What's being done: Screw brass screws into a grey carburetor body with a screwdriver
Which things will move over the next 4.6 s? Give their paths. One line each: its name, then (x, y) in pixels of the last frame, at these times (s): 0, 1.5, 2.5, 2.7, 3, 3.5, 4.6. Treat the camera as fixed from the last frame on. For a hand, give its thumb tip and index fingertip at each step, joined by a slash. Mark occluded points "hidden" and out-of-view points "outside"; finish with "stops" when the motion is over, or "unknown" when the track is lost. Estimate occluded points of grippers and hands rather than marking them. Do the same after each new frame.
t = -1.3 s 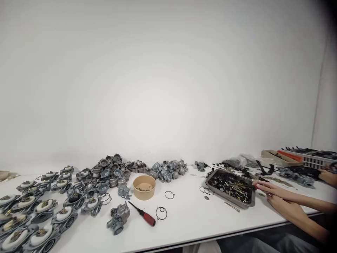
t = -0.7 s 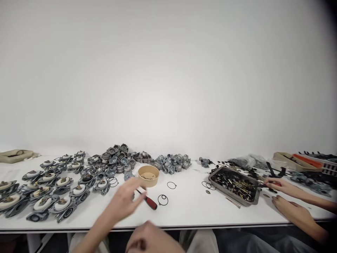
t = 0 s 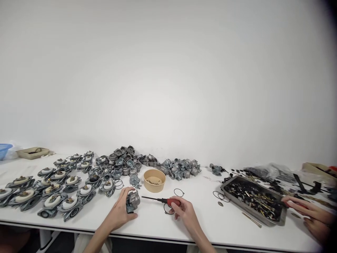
grey carburetor body: (133, 201) (146, 203) (145, 201) (144, 201) stops
red-handled screwdriver: (163, 200) (172, 204) stops
left hand: (135, 210)/(135, 190) (147, 201)/(148, 197) (146, 199)/(146, 196) (146, 199)/(146, 196) (146, 199)/(147, 198) (144, 199)/(143, 192) (148, 209)/(148, 196)
right hand: (170, 199)/(168, 199) (180, 195)/(182, 202) (179, 195)/(180, 200) (179, 195)/(179, 198) (179, 193)/(179, 199) (178, 194)/(176, 201) (177, 194)/(177, 203)

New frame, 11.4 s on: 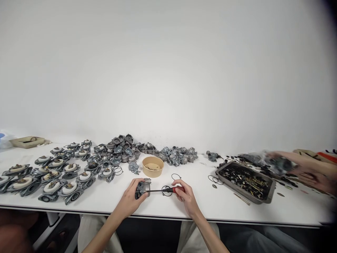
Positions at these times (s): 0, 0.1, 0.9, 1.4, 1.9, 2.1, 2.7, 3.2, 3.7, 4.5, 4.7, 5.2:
carburetor with white float: (69, 191) (69, 191) (69, 191) (69, 191) (69, 191) (69, 191) (69, 191) (74, 189) (81, 183) (89, 176) (88, 177) (87, 178)
carburetor with white float: (85, 179) (85, 179) (85, 179) (85, 179) (85, 179) (85, 179) (85, 179) (85, 179) (89, 175) (95, 169) stops
carburetor with white float: (23, 186) (23, 186) (23, 186) (23, 186) (23, 186) (23, 186) (23, 186) (23, 186) (23, 186) (23, 186) (23, 186) (43, 181)
left hand: (146, 191)/(145, 182) (146, 191)/(145, 182) (146, 191)/(145, 182) (146, 191)/(145, 182) (145, 191)/(145, 182) (145, 191)/(145, 182) (116, 183)/(113, 170) (82, 188)/(81, 173) (89, 182)/(84, 171) (93, 175)/(90, 166) (92, 174)/(88, 165) (55, 173)/(43, 167)

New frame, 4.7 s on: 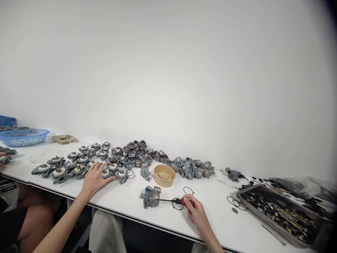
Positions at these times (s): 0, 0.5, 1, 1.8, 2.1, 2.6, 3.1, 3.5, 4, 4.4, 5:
carburetor with white float: (60, 174) (73, 172) (83, 171) hidden hidden hidden hidden hidden hidden hidden hidden
carburetor with white float: (43, 169) (43, 169) (43, 169) (43, 169) (43, 169) (43, 169) (56, 166) (64, 163) (67, 163) (69, 163) (64, 161)
carburetor with white float: (56, 162) (56, 162) (56, 162) (56, 162) (56, 162) (56, 162) (63, 160) (66, 159) (68, 158) stops
left hand: (110, 172)/(107, 163) (83, 166)/(76, 161) (87, 171)/(85, 164) (95, 166)/(92, 160) (99, 165)/(97, 159) (87, 163)/(85, 158) unknown

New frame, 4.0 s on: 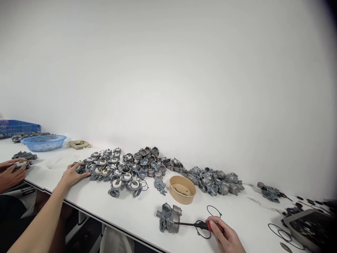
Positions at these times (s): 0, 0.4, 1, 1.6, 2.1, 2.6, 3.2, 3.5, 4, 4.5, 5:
left hand: (85, 169)/(84, 164) (87, 169)/(85, 164) (84, 164)/(80, 159) (168, 228)/(170, 202) (168, 227)/(167, 203) (168, 227)/(167, 203) (167, 229)/(168, 203) (168, 227)/(168, 203) stops
right hand: (210, 219)/(206, 225) (210, 219)/(204, 225) (211, 218)/(205, 224) (215, 224)/(210, 227) (215, 222)/(211, 228) (215, 221)/(213, 229) (215, 220)/(213, 228) (215, 223)/(212, 226) stops

